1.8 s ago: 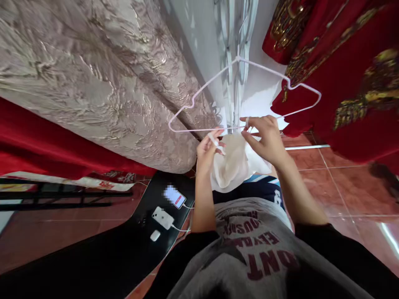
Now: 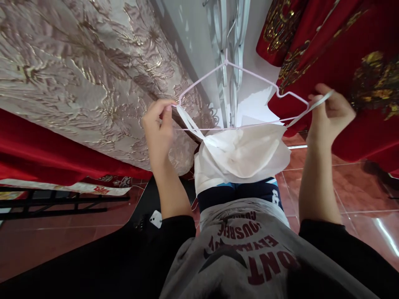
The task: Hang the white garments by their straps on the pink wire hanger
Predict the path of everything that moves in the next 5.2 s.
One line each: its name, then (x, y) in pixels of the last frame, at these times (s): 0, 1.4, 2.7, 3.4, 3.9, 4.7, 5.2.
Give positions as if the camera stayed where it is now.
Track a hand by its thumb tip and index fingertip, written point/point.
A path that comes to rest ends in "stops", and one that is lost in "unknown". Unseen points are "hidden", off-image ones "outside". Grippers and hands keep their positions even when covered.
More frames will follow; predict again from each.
pink wire hanger: (232, 96) (235, 96) (239, 95) (234, 96) (240, 96) stops
white strappy garment: (241, 154) (227, 158) (239, 153) (235, 154) (248, 163) (217, 163) (224, 161)
left hand: (175, 106)/(181, 107) (142, 137)/(142, 118) (191, 135)/(195, 140) (186, 134)/(191, 141) (190, 134)/(195, 141) (164, 142)/(142, 146) (189, 113)/(180, 102)
right hand: (316, 95)/(314, 88) (234, 136)/(226, 131) (331, 80)/(369, 50) (293, 86)/(305, 55) (372, 140)/(358, 121) (242, 139)/(237, 129) (240, 145)/(236, 133)

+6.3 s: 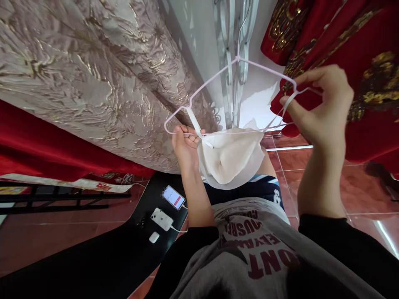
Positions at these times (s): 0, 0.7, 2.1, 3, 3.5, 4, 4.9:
pink wire hanger: (239, 95) (243, 95) (240, 93) (248, 93) stops
white strappy garment: (232, 156) (230, 160) (225, 152) (241, 157) (228, 160) (212, 162) (225, 160)
left hand: (175, 121)/(185, 132) (207, 142)/(211, 141) (170, 127)/(168, 117) (180, 130)/(181, 122) (177, 137)/(189, 128) (186, 125)/(178, 110) (183, 128)/(189, 135)
right hand: (282, 97)/(287, 88) (237, 134)/(232, 133) (296, 87)/(303, 72) (348, 123)/(351, 117) (250, 128)/(235, 114) (248, 131)/(232, 122) (252, 133)/(239, 120)

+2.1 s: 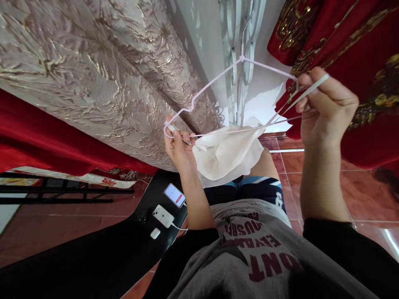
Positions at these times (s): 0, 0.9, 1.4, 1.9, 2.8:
pink wire hanger: (244, 93) (253, 93) stops
white strappy garment: (227, 153) (243, 158) (230, 161) (214, 162) (227, 160)
left hand: (174, 126)/(173, 116) (183, 129)/(185, 121) (181, 136)/(193, 127) (190, 125)/(182, 109) (187, 127)/(193, 134)
right hand: (302, 88)/(311, 73) (357, 127)/(360, 120) (253, 129)/(239, 114) (251, 132)/(235, 123) (255, 135)/(242, 120)

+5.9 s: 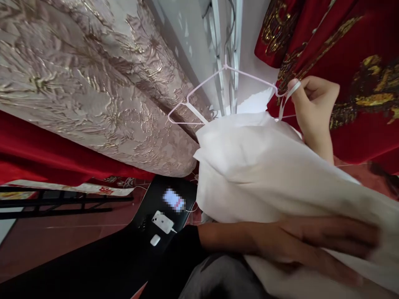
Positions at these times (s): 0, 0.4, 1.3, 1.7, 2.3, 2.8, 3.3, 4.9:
pink wire hanger: (228, 95) (227, 93) (227, 93) (229, 90) (237, 97) (237, 102) (237, 101) (244, 99)
white strappy garment: (256, 170) (243, 168) (238, 176) (233, 170) (239, 173) (231, 178) (232, 180) (245, 173)
right hand: (288, 79)/(288, 100) (287, 89)/(285, 102) (282, 89)/(282, 103) (288, 89)/(288, 100) (272, 108)/(270, 95) (226, 143)/(218, 137) (227, 141)/(220, 139) (296, 126)/(290, 118)

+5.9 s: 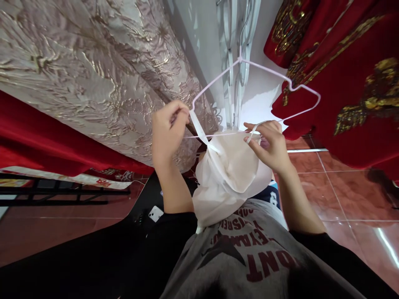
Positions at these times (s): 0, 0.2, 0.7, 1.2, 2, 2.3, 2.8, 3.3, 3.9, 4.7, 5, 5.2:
pink wire hanger: (243, 96) (243, 96) (237, 96) (244, 94) (240, 96) (233, 98) (232, 97) (245, 96) (241, 97) (241, 97) (240, 97) (247, 98)
white strappy garment: (229, 174) (229, 171) (246, 165) (236, 167) (219, 168) (232, 169) (236, 167) (247, 165) (223, 169) (236, 167) (246, 165) (239, 166)
left hand: (185, 110)/(185, 114) (175, 116)/(181, 119) (186, 122)/(189, 130) (193, 125)/(198, 130) (168, 130)/(167, 123) (195, 132)/(205, 136) (194, 128)/(203, 136) (207, 130)/(215, 137) (172, 122)/(166, 113) (189, 128)/(194, 133) (187, 127)/(193, 135) (192, 125)/(197, 135)
right hand: (244, 139)/(241, 129) (242, 141)/(239, 129) (315, 102)/(321, 94) (258, 126)/(252, 122) (239, 143)/(231, 135) (253, 134)/(251, 121) (296, 94)/(300, 79) (289, 131)/(276, 124) (261, 130)/(254, 135) (290, 125)/(291, 121) (302, 96)/(306, 93) (313, 97)/(320, 84)

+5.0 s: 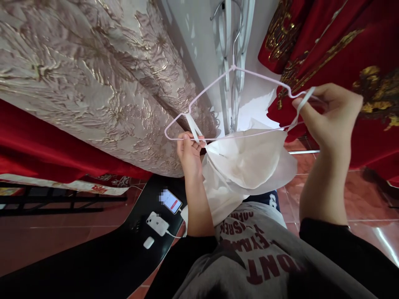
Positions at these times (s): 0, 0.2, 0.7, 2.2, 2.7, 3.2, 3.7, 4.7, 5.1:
white strappy garment: (244, 168) (238, 169) (229, 173) (242, 166) (237, 174) (222, 171) (232, 168) (240, 167) (238, 165)
left hand: (185, 132)/(191, 139) (190, 130)/(195, 139) (203, 145)/(206, 146) (206, 131)/(211, 140) (220, 140)/(219, 136) (189, 133)/(182, 125) (195, 129)/(195, 135) (170, 127)/(182, 138) (173, 127)/(183, 140)
right hand: (295, 100)/(299, 98) (305, 102)/(311, 90) (235, 142)/(230, 134) (322, 86)/(361, 60) (244, 139)/(239, 131) (246, 138)/(240, 134) (244, 139)/(236, 134) (266, 108)/(281, 112) (278, 104)/(285, 113)

